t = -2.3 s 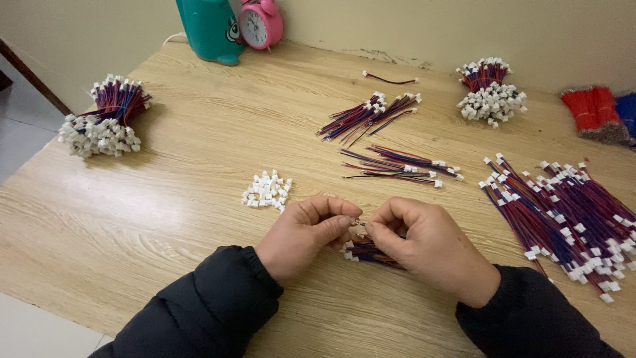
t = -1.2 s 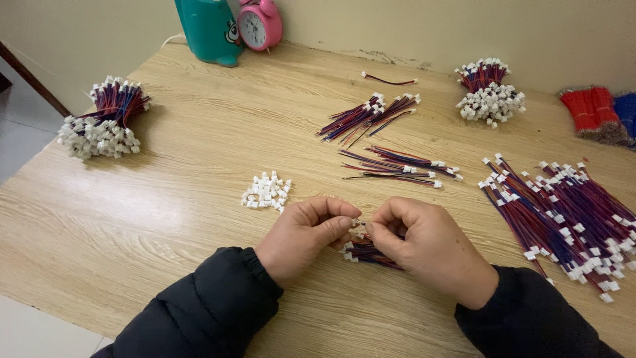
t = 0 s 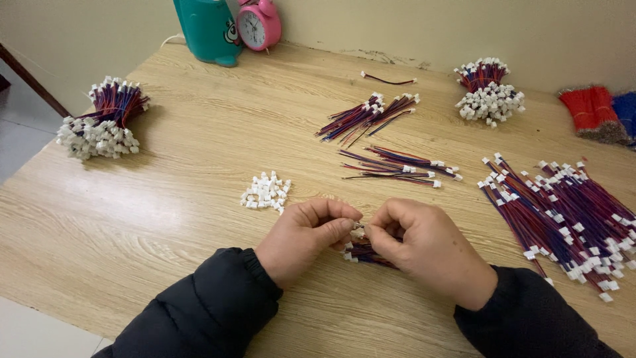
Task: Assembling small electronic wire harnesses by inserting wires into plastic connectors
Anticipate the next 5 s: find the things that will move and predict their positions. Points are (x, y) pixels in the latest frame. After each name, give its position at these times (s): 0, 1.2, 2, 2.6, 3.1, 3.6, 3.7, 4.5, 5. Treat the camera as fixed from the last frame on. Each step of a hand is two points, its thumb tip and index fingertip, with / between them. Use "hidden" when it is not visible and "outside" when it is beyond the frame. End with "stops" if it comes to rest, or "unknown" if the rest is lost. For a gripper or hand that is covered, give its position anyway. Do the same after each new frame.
small bunch of finished wire harnesses: (369, 255) (369, 255) (369, 255) (369, 255) (369, 255) (369, 255) (369, 255) (369, 255) (391, 243)
left hand: (351, 224)/(357, 218) (352, 220)/(357, 211) (347, 214)/(351, 214) (347, 212)/(349, 210) (346, 213)/(353, 212) (348, 215)/(353, 212) (347, 215)/(353, 212) (350, 219)/(355, 217) (349, 222)/(354, 213)
right hand: (371, 232)/(374, 242) (368, 226)/(373, 236) (365, 225)/(358, 218) (363, 232)/(357, 230) (367, 223)/(370, 225) (372, 218)/(378, 229) (370, 219)/(378, 227) (377, 217)/(382, 220) (383, 257)/(390, 235)

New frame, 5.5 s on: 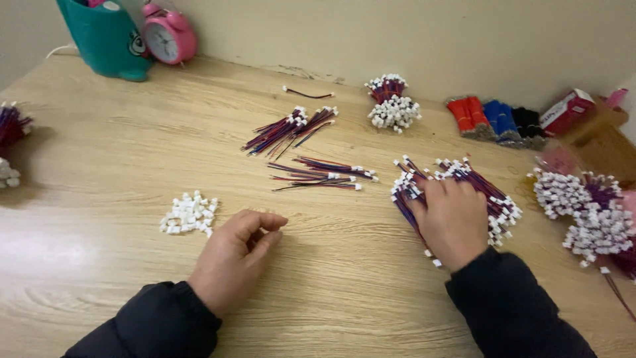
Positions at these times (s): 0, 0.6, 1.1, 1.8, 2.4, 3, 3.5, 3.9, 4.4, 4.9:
loose bunch of half-assembled wire harnesses: (323, 174) (303, 195) (310, 198) (304, 196) stops
red, blue and black wire harness: hidden hidden hidden (299, 181) (299, 231) (292, 235) (291, 228) (290, 223) (292, 230) (292, 232)
left hand: (278, 234)/(284, 226) (272, 229)/(280, 220) (276, 232)/(283, 223) (270, 224)/(274, 204) (291, 241)/(296, 237) (280, 238)/(282, 242) (280, 230)/(279, 236) (277, 227)/(275, 233) (271, 226)/(274, 227) (211, 199)/(205, 209)
right hand: (409, 202)/(423, 187) (319, 201)/(324, 177) (328, 219)/(339, 210) (328, 197)/(333, 190) (313, 231)/(312, 229) (298, 242)/(301, 233) (302, 230)/(309, 242) (301, 224)/(299, 219) (300, 232)/(302, 241) (300, 236)/(302, 243)

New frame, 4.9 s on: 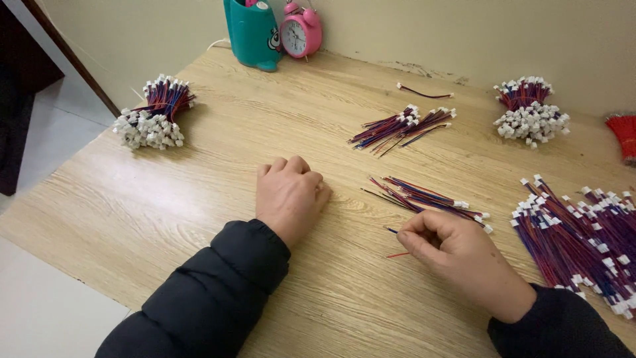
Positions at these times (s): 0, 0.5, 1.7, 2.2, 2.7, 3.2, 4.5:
small white plastic connector: hidden (383, 221) (388, 229) (386, 230) (389, 232) (390, 233) (385, 228)
left hand: (322, 183)/(314, 192) (379, 221)/(384, 219) (383, 226)/(386, 230) (381, 224)/(383, 223) (383, 227)/(386, 225) (385, 231)/(390, 227) (379, 227)/(385, 223)
right hand: (403, 237)/(403, 246) (406, 235)/(411, 249) (406, 235)/(413, 247) (404, 240)/(410, 251) (407, 237)/(411, 249) (407, 239)/(416, 254) (408, 238)/(413, 240)

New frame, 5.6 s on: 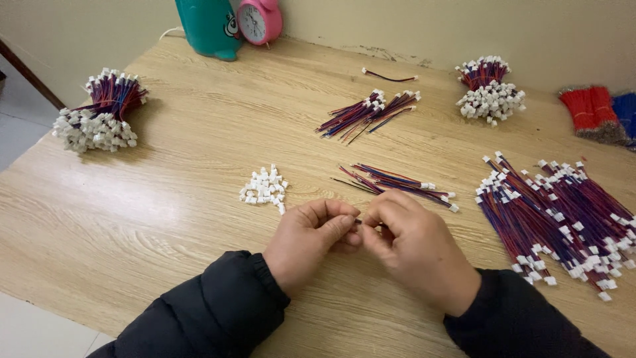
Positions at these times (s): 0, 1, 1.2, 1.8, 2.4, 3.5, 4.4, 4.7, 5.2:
red, blue and black wire harness: (362, 222) (382, 259) stops
small white plastic connector: (355, 220) (344, 251) stops
red, blue and black wire harness: hidden (401, 206) (393, 210) (379, 232) (377, 231) (370, 222) (365, 225) (371, 224) (370, 228)
left hand: (352, 219)/(355, 216) (349, 216)/(356, 206) (352, 210)/(358, 196) (374, 237)/(382, 233) (373, 234)/(371, 239) (358, 223)/(360, 222) (351, 222)/(350, 227) (341, 209)/(342, 222) (284, 213)/(284, 215)
right hand: (366, 227)/(368, 233) (438, 211)/(438, 207) (429, 213)/(427, 207) (380, 243)/(374, 227) (384, 236)/(385, 235) (382, 221)/(386, 234) (373, 230)/(366, 231) (377, 226)/(383, 237) (376, 229)/(379, 240)

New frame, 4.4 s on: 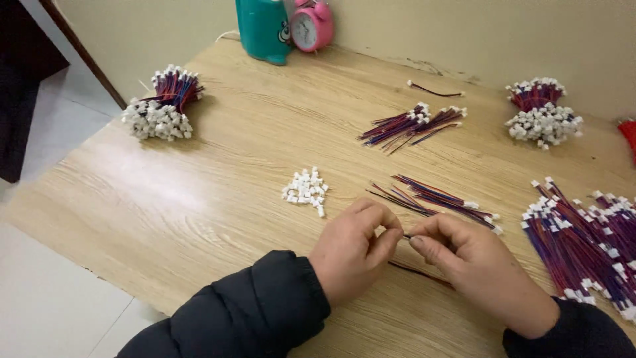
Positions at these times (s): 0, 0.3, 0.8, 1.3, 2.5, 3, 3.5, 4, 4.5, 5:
small white plastic connector: hidden hidden hidden (386, 226) (400, 239) (401, 241) (395, 236) (396, 237) (397, 238) (399, 244)
left hand: (395, 231)/(394, 236) (384, 217)/(384, 230) (322, 215)/(322, 217) (384, 229)/(384, 224) (396, 239)/(398, 243) (401, 237)/(397, 249) (389, 232)/(392, 231) (390, 234)/(395, 230) (392, 236)/(395, 228) (395, 241)/(393, 230)
right hand: (414, 242)/(405, 242) (417, 238)/(422, 250) (415, 241)/(417, 253) (415, 241)/(418, 252) (411, 246)/(418, 256) (413, 247)/(418, 259) (414, 243)/(418, 255) (414, 246)/(420, 257) (413, 247)/(419, 258) (410, 251)/(417, 262)

